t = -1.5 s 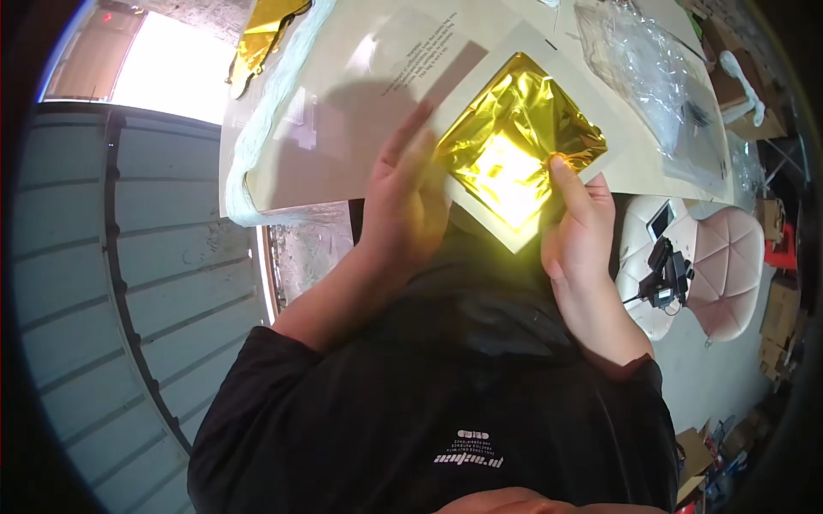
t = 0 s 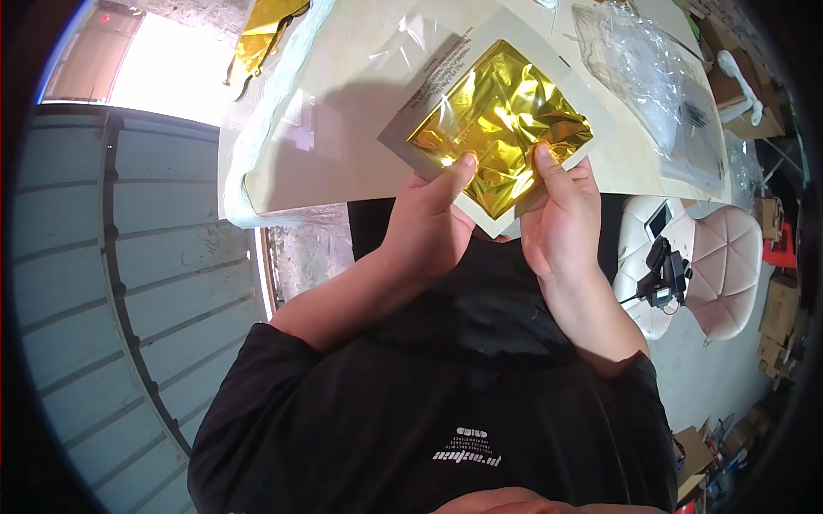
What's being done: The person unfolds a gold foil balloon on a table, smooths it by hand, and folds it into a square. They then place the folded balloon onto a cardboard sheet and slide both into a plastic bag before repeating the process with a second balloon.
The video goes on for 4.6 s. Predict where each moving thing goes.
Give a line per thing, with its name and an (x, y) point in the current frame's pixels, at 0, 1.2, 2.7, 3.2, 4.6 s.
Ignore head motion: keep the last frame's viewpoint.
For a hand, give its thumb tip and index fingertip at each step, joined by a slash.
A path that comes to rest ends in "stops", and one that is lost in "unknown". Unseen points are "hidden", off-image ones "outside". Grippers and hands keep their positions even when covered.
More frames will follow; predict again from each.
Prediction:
folded gold foil balloon: (499, 127) (473, 133) stops
cardboard sheet: (496, 121) (469, 126) (462, 128) (464, 127) (459, 132)
clear plastic bag with printed warning: (424, 75) (433, 77) (445, 104) (448, 105) (446, 113)
left hand: (470, 155)/(480, 123) (439, 165)/(458, 134) (450, 177)/(465, 145) (452, 181)/(467, 148) (450, 200)/(457, 165)
right hand: (549, 147)/(545, 120) (507, 203)/(516, 170) (523, 155)/(516, 148) (550, 139)/(532, 139) (557, 136)/(550, 135)

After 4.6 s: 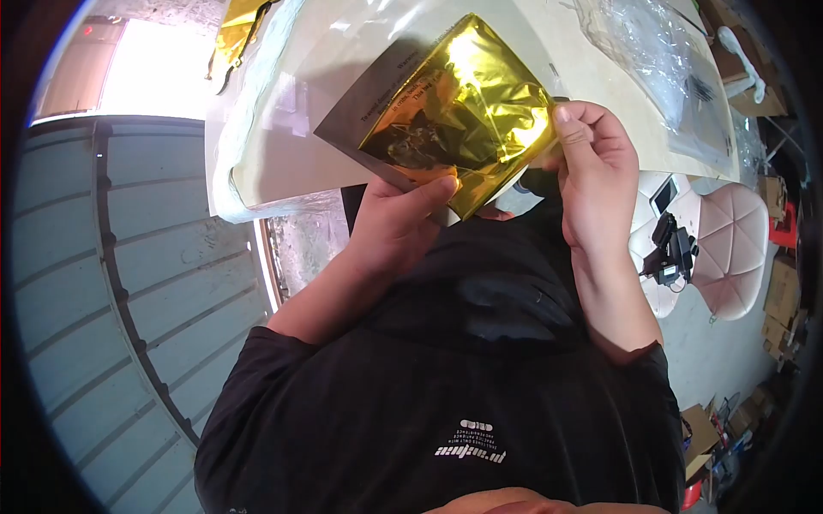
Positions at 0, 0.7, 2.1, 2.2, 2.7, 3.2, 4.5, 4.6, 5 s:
folded gold foil balloon: (460, 113) (468, 101) (450, 92) (451, 92) (470, 102) (485, 136) (483, 159) (485, 159) (490, 145)
cardboard sheet: (450, 108) (464, 99) (450, 89) (451, 90) (472, 102) (485, 127) stops
clear plastic bag with printed warning: (435, 87) (455, 82) (447, 84) (448, 85) (468, 99) (485, 127) stops
left hand: (444, 182)/(450, 143) (455, 173)/(467, 129) (449, 158)/(463, 128) (451, 157)/(464, 127) (351, 139)/(388, 108) (379, 103)/(405, 98) (396, 94)/(411, 110) (390, 96)/(409, 105) (412, 126)/(433, 116)
right hand: (559, 108)/(550, 107) (520, 125)/(530, 97) (500, 151)/(514, 142) (496, 148)/(508, 140) (533, 146)/(538, 120) (563, 172)/(575, 155) (581, 175)/(588, 174) (585, 171)/(593, 170) (578, 157)/(570, 135)

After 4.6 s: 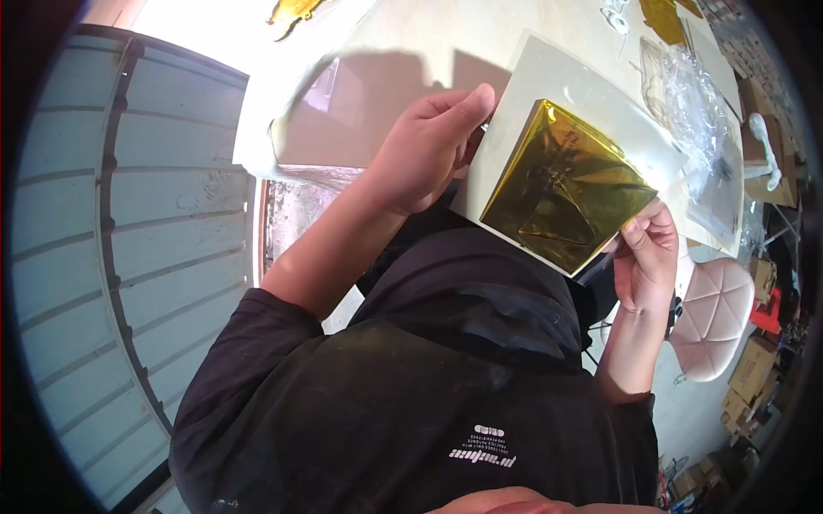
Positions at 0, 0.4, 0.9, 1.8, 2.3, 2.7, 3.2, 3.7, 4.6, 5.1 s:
folded gold foil balloon: (563, 186) (563, 174) (542, 171) (532, 133) (466, 100) (474, 101) stops
cardboard sheet: (566, 154) (559, 151) (543, 151) (531, 126) (487, 103) stops
clear plastic bag with printed warning: (566, 154) (562, 152) (550, 151) (536, 126) (495, 101) (494, 106) (494, 110) (494, 110) (494, 110) (505, 106)
left hand: (493, 101)/(504, 115) (498, 134)/(514, 131) (462, 117)/(482, 120) (494, 133)/(454, 63) (553, 147)/(539, 77) (526, 111)/(525, 61) (544, 144)/(523, 63) (540, 150)/(546, 121) (536, 150)/(536, 135) (533, 153)/(539, 134)
right hand: (629, 218)/(634, 219) (627, 205)/(623, 185) (602, 211)/(608, 171) (580, 193)/(627, 151) (733, 114)/(739, 104) (688, 104)/(686, 92) (688, 104)/(686, 97) (692, 89)/(692, 77) (578, 160)/(590, 153) (569, 143)/(575, 137)

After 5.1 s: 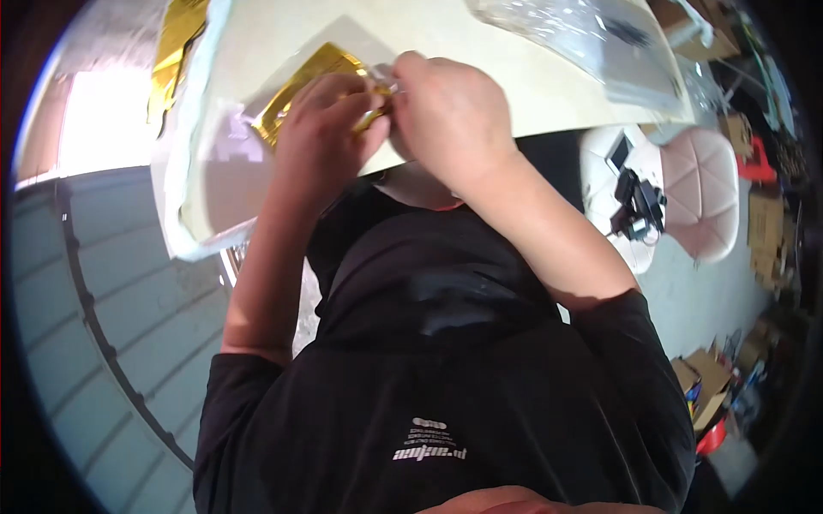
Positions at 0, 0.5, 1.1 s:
folded gold foil balloon: (319, 100) (319, 100) (309, 114)
clear plastic bag with printed warning: (329, 98) (350, 89) (330, 104)
left hand: (383, 124)/(377, 104) (383, 117)/(382, 99) (357, 95)/(353, 65)
right hand: (410, 95)/(414, 85) (429, 91)/(427, 78) (439, 95)/(439, 86)

